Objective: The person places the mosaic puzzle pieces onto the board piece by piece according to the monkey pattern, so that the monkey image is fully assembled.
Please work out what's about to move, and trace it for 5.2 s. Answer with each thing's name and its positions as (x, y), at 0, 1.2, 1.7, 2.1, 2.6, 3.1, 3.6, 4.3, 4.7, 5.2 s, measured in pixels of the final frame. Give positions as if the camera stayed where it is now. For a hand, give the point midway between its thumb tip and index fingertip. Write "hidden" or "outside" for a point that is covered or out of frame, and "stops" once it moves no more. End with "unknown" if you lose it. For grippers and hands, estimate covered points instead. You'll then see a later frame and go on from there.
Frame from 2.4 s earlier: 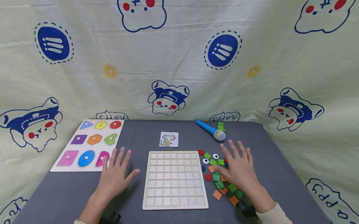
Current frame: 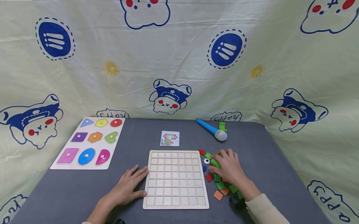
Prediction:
red quarter-circle tile: (202, 152) (202, 152) (202, 153) (204, 153) (205, 153) (204, 152) (191, 152) (168, 158) (163, 161) (161, 161)
right hand: (216, 162) (208, 149) (206, 150) (211, 151) (211, 152) (211, 152) (198, 152) (176, 157) (171, 159) (170, 160)

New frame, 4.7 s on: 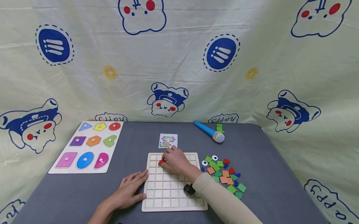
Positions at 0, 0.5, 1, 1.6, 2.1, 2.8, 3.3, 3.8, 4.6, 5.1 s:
light green square tile: (209, 159) (209, 159) (209, 159) (209, 159) (209, 159) (208, 158) (207, 158) (207, 158) (183, 160) (169, 163)
right hand: (169, 161) (168, 161) (168, 162) (186, 154) (210, 156) (213, 157) (214, 157) (215, 158) (191, 159) (178, 161)

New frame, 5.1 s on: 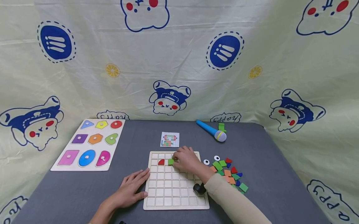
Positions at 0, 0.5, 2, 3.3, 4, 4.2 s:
light green square tile: (223, 163) (223, 163) (223, 163) (223, 162) (192, 161) (183, 162)
right hand: (180, 160) (177, 160) (224, 158) (229, 161) (199, 161) (191, 161)

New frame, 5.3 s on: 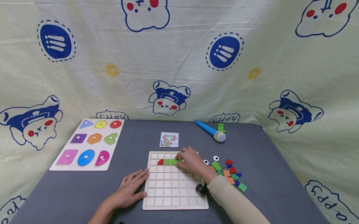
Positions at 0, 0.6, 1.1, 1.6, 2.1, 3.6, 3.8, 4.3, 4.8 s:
light green square tile: (218, 167) (218, 167) (218, 167) (218, 167) (219, 168) (187, 160) (183, 159) (181, 162) (181, 162)
right hand: (182, 161) (190, 160) (215, 160) (222, 165) (225, 169) (194, 159) (191, 159) (188, 161) (188, 161)

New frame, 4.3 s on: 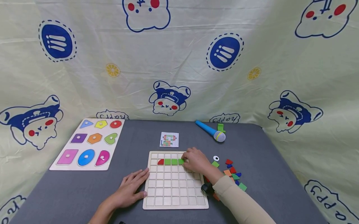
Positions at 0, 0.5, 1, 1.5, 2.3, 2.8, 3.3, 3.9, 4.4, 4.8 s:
red quarter-circle tile: (229, 162) (229, 162) (229, 162) (228, 162) (228, 162) (225, 161) (216, 159) (193, 162) (187, 162) (187, 161)
right hand: (188, 161) (188, 161) (201, 157) (227, 158) (234, 163) (230, 162) (220, 159) (198, 161) (193, 161) (192, 162)

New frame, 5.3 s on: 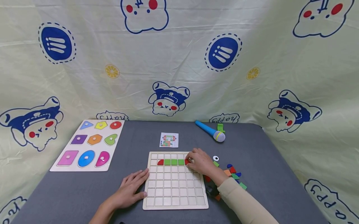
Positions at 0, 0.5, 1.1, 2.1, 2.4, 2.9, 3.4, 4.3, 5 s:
small dark blue tile: (229, 166) (229, 166) hidden (230, 165) (230, 165) (229, 164) (206, 162) (161, 167) (155, 167)
right hand: (192, 162) (193, 162) (219, 158) (233, 164) (235, 165) (235, 164) (213, 162) (168, 167) (162, 167)

